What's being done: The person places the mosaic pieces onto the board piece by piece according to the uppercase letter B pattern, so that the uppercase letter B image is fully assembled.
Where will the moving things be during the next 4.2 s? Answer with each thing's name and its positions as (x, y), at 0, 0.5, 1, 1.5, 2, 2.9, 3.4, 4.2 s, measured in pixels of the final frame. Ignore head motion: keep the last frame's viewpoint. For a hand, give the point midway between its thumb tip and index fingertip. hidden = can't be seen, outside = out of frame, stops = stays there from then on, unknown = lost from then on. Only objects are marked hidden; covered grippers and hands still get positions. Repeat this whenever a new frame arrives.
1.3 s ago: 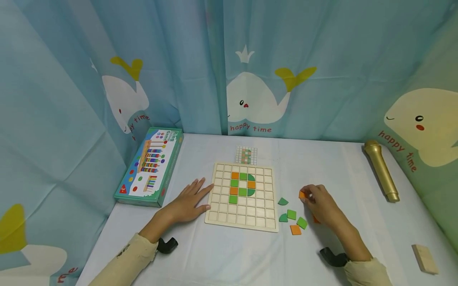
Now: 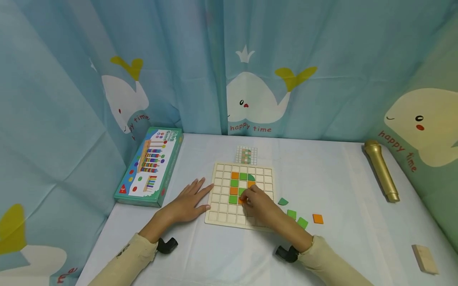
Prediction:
dark green quarter-circle tile: (283, 202) (283, 202) (283, 202) (281, 196) (288, 192) (274, 193) (254, 201) (251, 201)
right hand: (251, 205) (252, 204) (288, 200) (292, 197) (297, 194) (282, 194) (261, 204) (258, 205)

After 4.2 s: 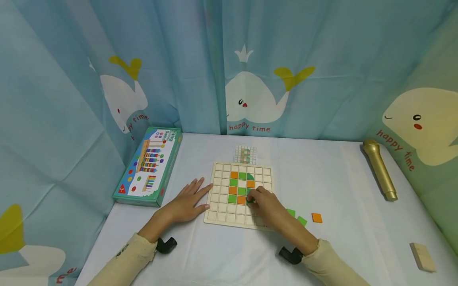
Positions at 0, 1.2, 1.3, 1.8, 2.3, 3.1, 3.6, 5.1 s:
orange square tile: (316, 218) (312, 211) (306, 207) (297, 198) (268, 193) (231, 208) stops
light green square tile: (291, 212) (291, 212) (291, 212) (291, 212) (291, 212) (291, 212) hidden (284, 195)
right hand: (257, 204) (320, 213) (317, 209) (306, 200) (278, 194) (241, 211) (269, 209) (293, 197)

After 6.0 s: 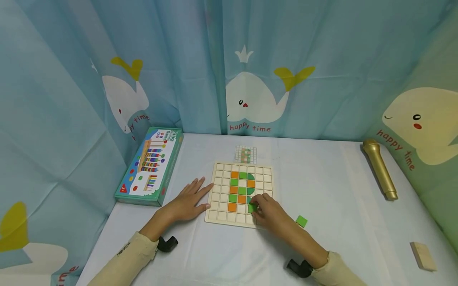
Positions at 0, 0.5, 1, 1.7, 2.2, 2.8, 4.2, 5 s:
light green square tile: (301, 221) (301, 221) (301, 216) (300, 210) (295, 202) (247, 210) (231, 217) (231, 217)
orange square tile: (295, 228) (295, 228) (295, 228) (295, 228) (295, 228) (295, 228) hidden (297, 217)
right hand: (261, 210) (260, 213) (292, 212) (309, 212) (304, 204) (257, 211) (267, 217) (307, 221)

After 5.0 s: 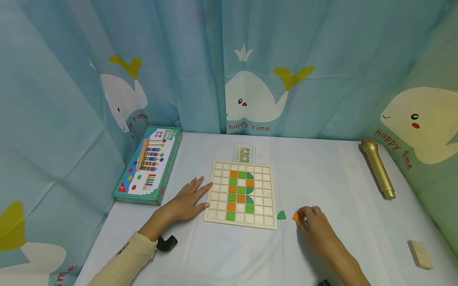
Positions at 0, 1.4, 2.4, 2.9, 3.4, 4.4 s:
orange square tile: (296, 216) (241, 214) stops
right hand: (306, 220) (250, 216) (260, 215) (286, 218) (295, 212) (294, 212)

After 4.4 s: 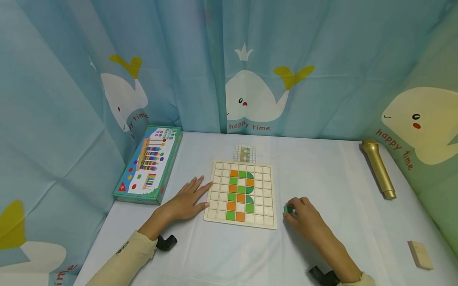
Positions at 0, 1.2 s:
dark green quarter-circle tile: (288, 210) (249, 217)
right hand: (294, 212) (258, 220)

